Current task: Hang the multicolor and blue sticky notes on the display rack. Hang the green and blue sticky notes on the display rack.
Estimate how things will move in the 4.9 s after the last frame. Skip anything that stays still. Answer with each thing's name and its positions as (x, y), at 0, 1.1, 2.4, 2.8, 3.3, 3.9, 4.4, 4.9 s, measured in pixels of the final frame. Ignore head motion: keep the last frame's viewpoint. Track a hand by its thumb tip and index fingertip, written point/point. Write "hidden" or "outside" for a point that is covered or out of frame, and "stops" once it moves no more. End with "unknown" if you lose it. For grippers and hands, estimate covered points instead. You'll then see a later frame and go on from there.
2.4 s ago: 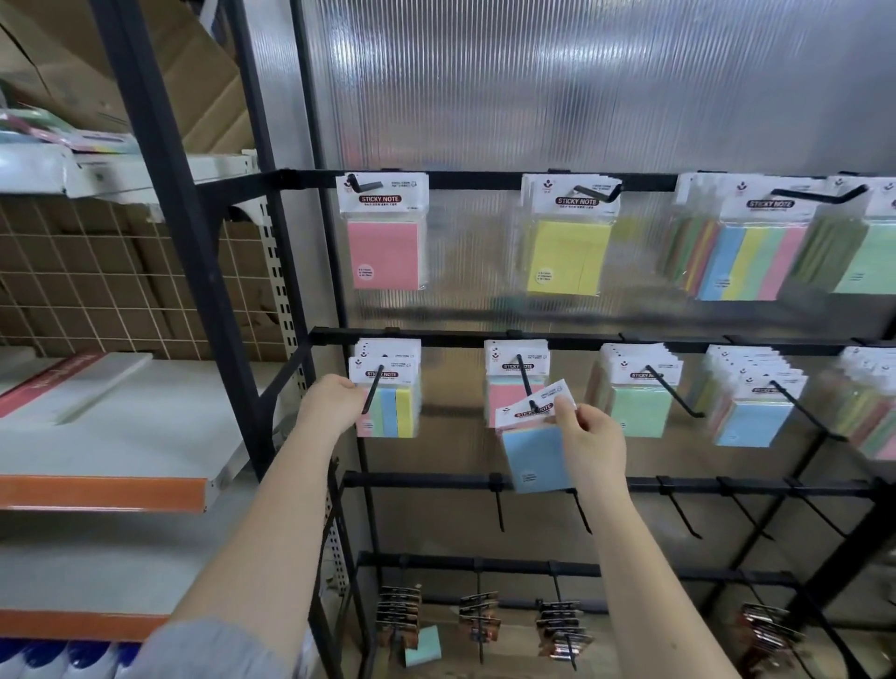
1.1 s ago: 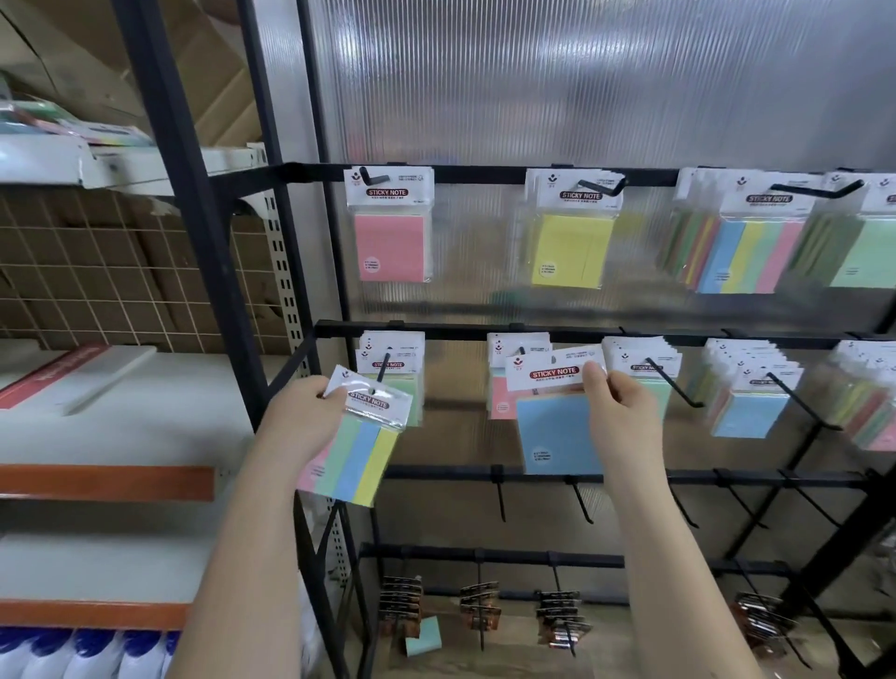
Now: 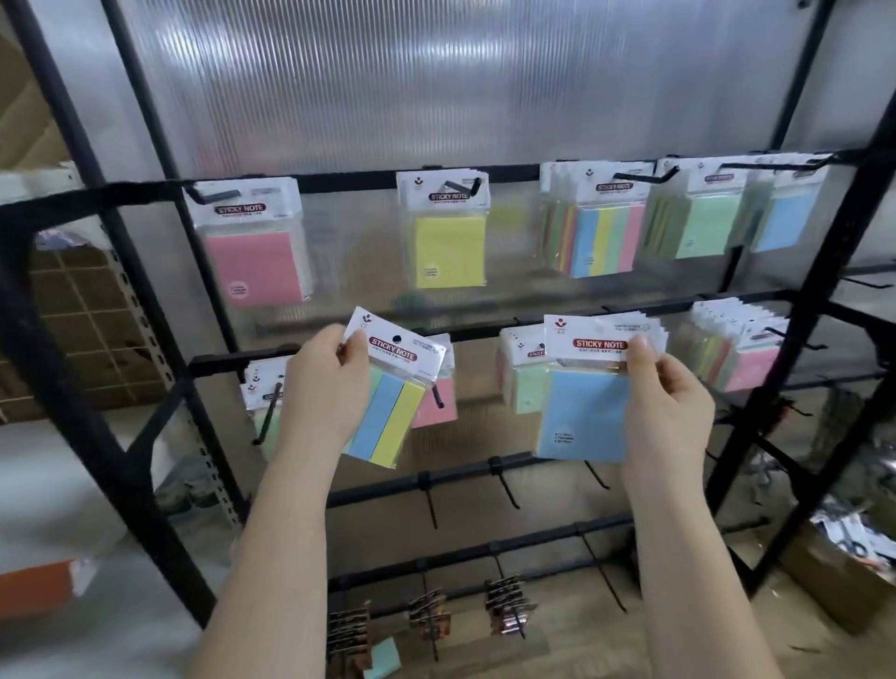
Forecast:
blue sticky note pack: (588, 395) outside (776, 205) (800, 202) stops
multicolor sticky note pack: (385, 392) (717, 312) (762, 299) (738, 297) (696, 218) (656, 228) (615, 224) (615, 224)
left hand: (352, 326)/(347, 363) (703, 248)/(713, 282) (757, 244)/(743, 279) (727, 242)/(718, 282) (670, 166)/(685, 218) (630, 179)/(638, 219) (597, 180)/(599, 213) (572, 271)/(567, 283)
right hand: (640, 333)/(615, 370) outside (810, 170)/(814, 170) (800, 215)/(813, 201) (708, 294)/(705, 296) (703, 311)/(705, 310) (671, 337)/(661, 328) (656, 352)/(660, 358)

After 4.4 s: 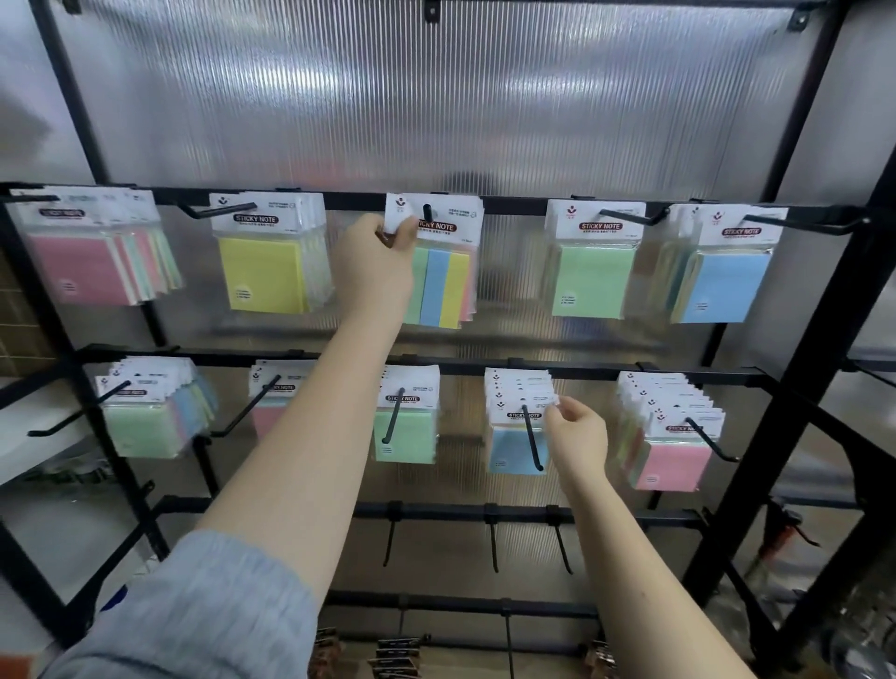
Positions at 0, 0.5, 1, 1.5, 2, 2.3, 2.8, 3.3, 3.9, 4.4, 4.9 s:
blue sticky note pack: (519, 438) (516, 447) (541, 499) (571, 489) (583, 466) (592, 463) (682, 461) (731, 453) (745, 444) (749, 423) (821, 312)
green sticky note pack: (406, 424) (406, 424) (406, 424) (416, 425) (392, 465) (376, 477) (497, 385) (632, 279) (625, 281) (604, 264) (594, 264)
left hand: (408, 214)/(392, 251) (376, 312)/(371, 324) (375, 395)/(373, 401) (388, 419)/(383, 433) (364, 418)/(367, 439) (363, 405)/(363, 439) (489, 324)/(484, 368) (632, 208)/(622, 250) (602, 222)/(593, 266) (587, 217)/(578, 249) (562, 339)/(564, 343)
right hand: (553, 407)/(557, 394) (540, 422)/(544, 429) (567, 440)/(563, 471) (593, 422)/(580, 451) (621, 402)/(620, 441) (632, 395)/(642, 438) (745, 396)/(719, 430) (797, 387)/(769, 418) (808, 377)/(778, 403) (819, 353)/(778, 384) (893, 225)/outside

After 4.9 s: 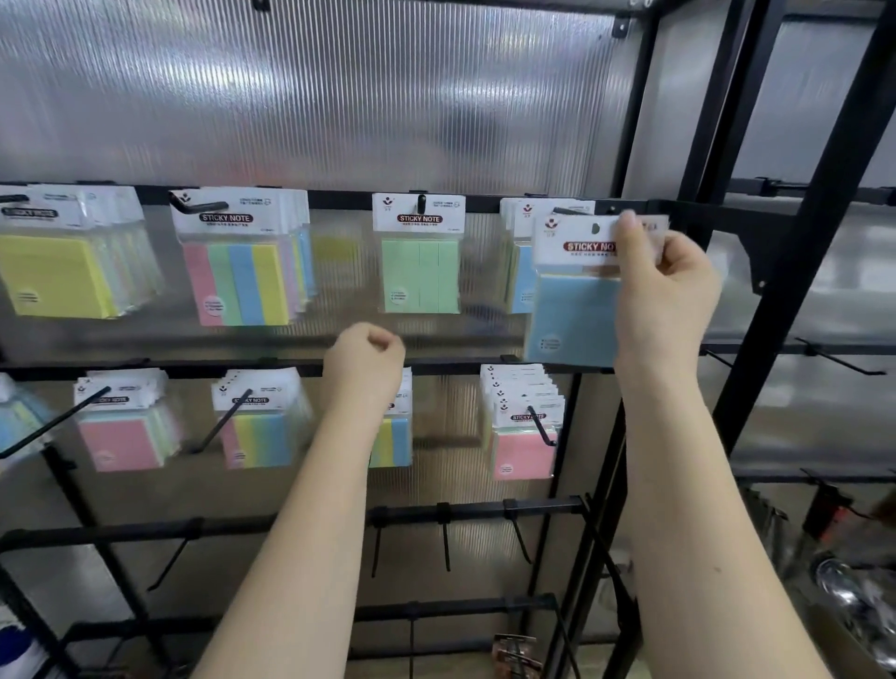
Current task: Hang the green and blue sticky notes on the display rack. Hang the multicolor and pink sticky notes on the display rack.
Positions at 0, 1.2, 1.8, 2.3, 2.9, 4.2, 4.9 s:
blue sticky note pack: (582, 297) (545, 264) (554, 264) stops
pink sticky note pack: (525, 442) (525, 442) (525, 442) (525, 450) (510, 477) (481, 506) (334, 502)
multicolor sticky note pack: (392, 431) (392, 431) (392, 431) (392, 431) (392, 431) (387, 452) (297, 451)
left hand: (390, 335)/(395, 338) (355, 407)/(363, 412) (346, 417)/(355, 420) (329, 427)/(340, 430) (323, 437)/(337, 439) (350, 421)/(360, 429) (251, 383)/(231, 423)
right hand: (629, 212)/(635, 269) (597, 213)/(588, 217) (573, 415)/(557, 426) (558, 433)/(559, 435) (571, 452)/(547, 476) (590, 459)/(560, 493) (509, 439)/(482, 481)

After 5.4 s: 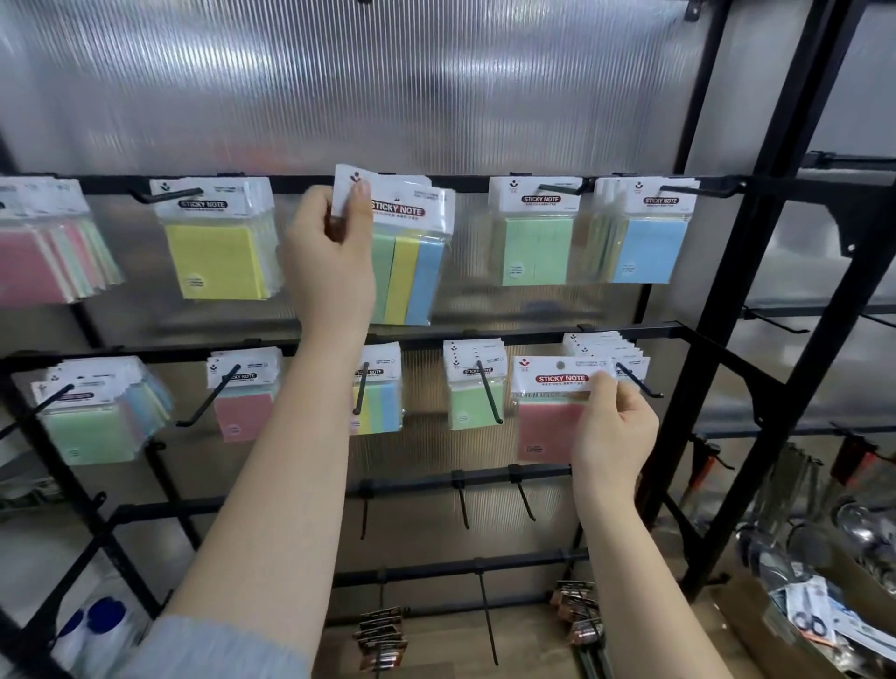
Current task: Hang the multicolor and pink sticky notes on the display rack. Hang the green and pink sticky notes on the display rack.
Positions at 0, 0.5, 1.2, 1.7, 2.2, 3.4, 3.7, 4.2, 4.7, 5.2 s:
pink sticky note pack: (554, 413) (540, 405) (532, 392) (461, 383) (245, 410) outside outside stops
left hand: (360, 183)/(352, 233) (344, 181)/(343, 225) (352, 185)/(347, 225) (306, 220)/(305, 234) (29, 466)/(50, 472) outside outside outside outside/(20, 403) (12, 409)/(33, 407)
right hand: (600, 377)/(582, 406) (589, 368)/(573, 403) (578, 355)/(566, 389) (490, 333)/(481, 379) (246, 353)/(266, 413) outside outside (129, 318)/(125, 334) (262, 376)/(248, 384) (242, 382)/(228, 408)

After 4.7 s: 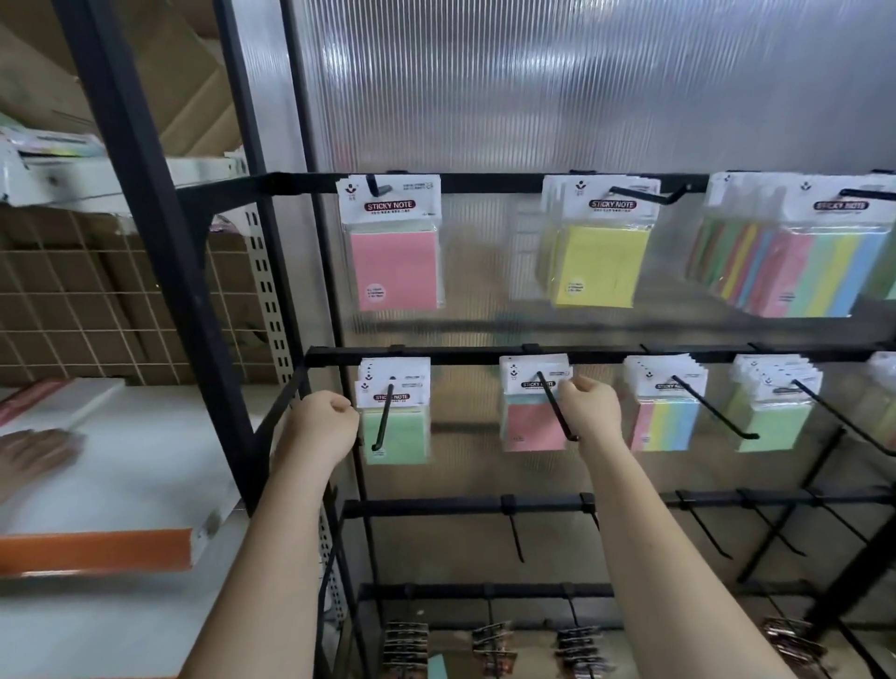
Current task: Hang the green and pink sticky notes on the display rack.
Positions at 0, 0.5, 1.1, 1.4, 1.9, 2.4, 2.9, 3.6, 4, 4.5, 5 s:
pink sticky note pack: (535, 412) (536, 426) (569, 481) (586, 498) (613, 596) (702, 623) (633, 435) (376, 264) (378, 271) (389, 249) (393, 249)
green sticky note pack: (395, 423) (395, 423) (398, 428) (401, 438) (379, 514) (404, 513) (402, 513) (276, 453) (271, 429) (293, 406) (356, 374)
left hand: (341, 405)/(355, 402) (352, 408)/(356, 406) (372, 402)/(367, 399) (381, 408)/(385, 419) (341, 449)/(356, 469) (357, 443)/(373, 464) (326, 446)/(352, 474) (182, 397)/(220, 433) (182, 376)/(214, 407) (215, 345)/(244, 367) (301, 304)/(320, 324)
right hand: (569, 386)/(554, 393) (558, 391)/(550, 418) (595, 415)/(589, 451) (616, 419)/(603, 458) (675, 506)/(685, 586) (783, 531)/(760, 601) (656, 352)/(669, 414) (402, 174)/(429, 235) (401, 190)/(418, 244) (406, 214)/(421, 216) (517, 288)/(510, 299)

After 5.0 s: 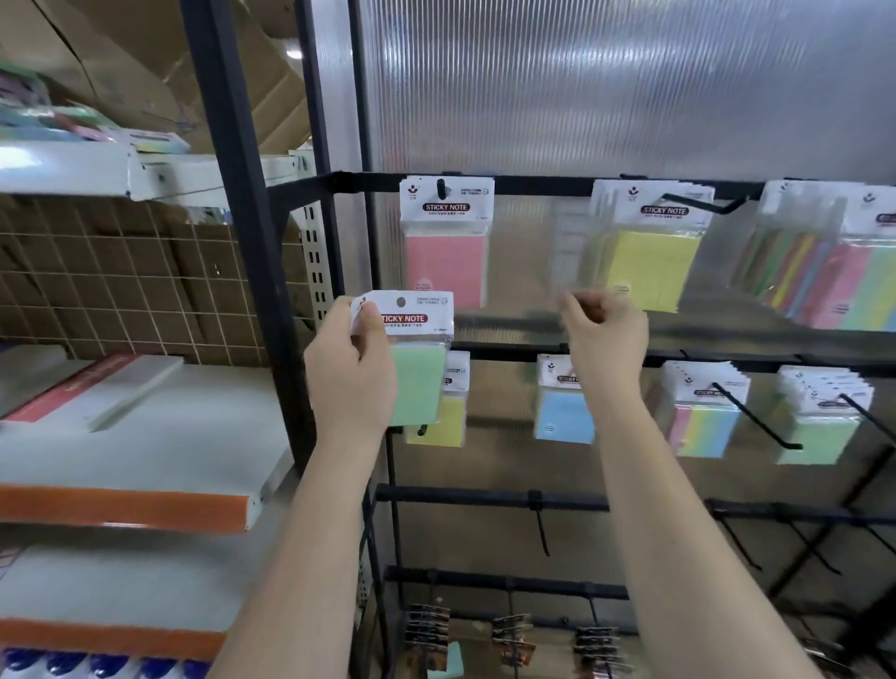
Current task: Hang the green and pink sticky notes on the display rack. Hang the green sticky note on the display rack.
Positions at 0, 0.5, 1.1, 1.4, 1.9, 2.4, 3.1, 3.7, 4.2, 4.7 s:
green sticky note pack: (412, 363) (563, 333) (718, 309) (768, 329) outside outside outside outside outside outside
left hand: (368, 296)/(382, 315) (544, 263)/(560, 288) (715, 222)/(732, 270) (782, 246)/(788, 295) outside outside outside outside outside (807, 392)/(762, 387)
right hand: (565, 289)/(556, 299) (700, 355)/(682, 369) (780, 399)/(767, 414) (884, 445)/(870, 432) outside outside outside outside outside outside

